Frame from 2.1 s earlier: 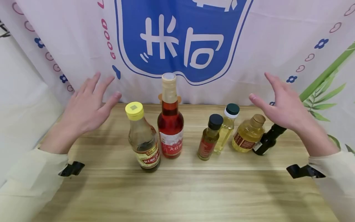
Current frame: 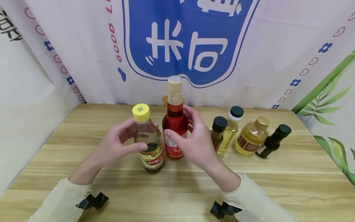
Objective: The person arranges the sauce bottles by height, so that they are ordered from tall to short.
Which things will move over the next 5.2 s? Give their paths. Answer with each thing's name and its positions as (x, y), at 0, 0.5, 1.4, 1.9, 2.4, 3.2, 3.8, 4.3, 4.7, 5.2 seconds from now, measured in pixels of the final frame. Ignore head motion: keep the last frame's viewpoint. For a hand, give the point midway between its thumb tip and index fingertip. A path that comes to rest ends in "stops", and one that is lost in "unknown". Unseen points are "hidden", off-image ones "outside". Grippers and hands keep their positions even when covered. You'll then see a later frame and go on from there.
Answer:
tall red vinegar bottle with cream cap: (175, 125) (175, 125) (175, 125) (175, 125) (175, 125) (174, 125) (171, 115) (166, 103) (162, 96) (159, 91)
left hand: (144, 132) (144, 138) stops
right hand: (169, 117) (169, 123) (168, 126) (168, 128) (168, 128) (167, 127) (164, 117) (160, 104) (156, 97) (153, 92)

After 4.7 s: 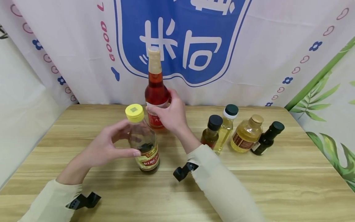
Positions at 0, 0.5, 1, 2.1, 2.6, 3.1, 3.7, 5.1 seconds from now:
tall red vinegar bottle with cream cap: (157, 96) (154, 91) (151, 90) stops
right hand: (150, 96) (148, 92) (145, 92) (145, 90) (144, 91) (144, 91) (145, 91) (196, 76)

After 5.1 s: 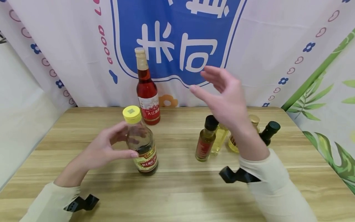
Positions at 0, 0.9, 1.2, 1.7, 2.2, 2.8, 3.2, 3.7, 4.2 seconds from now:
slim yellow oil bottle with green cap and white collar: (220, 137) (220, 137) (220, 137) (219, 130) stops
right hand: (192, 78) (221, 112) (220, 116) (214, 122) (213, 126) stops

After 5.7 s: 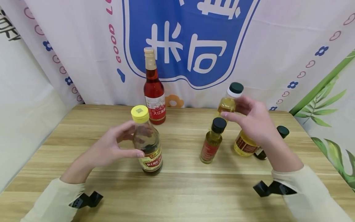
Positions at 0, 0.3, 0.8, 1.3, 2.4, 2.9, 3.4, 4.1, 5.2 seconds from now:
slim yellow oil bottle with green cap and white collar: (227, 107) (214, 99) (193, 86) (178, 82) (173, 100) stops
right hand: (219, 106) (208, 94) (186, 77) (170, 75) (166, 95) (166, 95) (166, 95) (167, 94) (168, 92)

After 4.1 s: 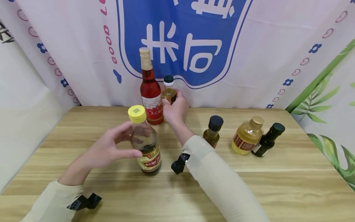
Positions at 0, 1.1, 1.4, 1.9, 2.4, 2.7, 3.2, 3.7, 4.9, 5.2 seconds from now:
right hand: (163, 94) (165, 92) (165, 87) (172, 80) (202, 86) (216, 97) (216, 120) (213, 128) (209, 131) (209, 121)

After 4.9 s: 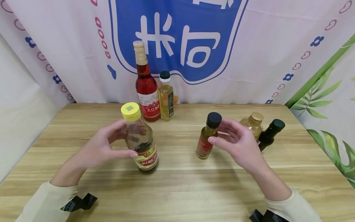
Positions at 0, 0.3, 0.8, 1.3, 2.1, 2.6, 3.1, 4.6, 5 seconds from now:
slim yellow oil bottle with green cap and white collar: (166, 97) (166, 97) (166, 97) (166, 97) (166, 97) (163, 96) (164, 97) (171, 124) (174, 132)
right hand: (207, 129) (207, 118) (187, 88) (162, 79) (163, 86) (160, 90) (161, 91) (168, 115) (171, 125)

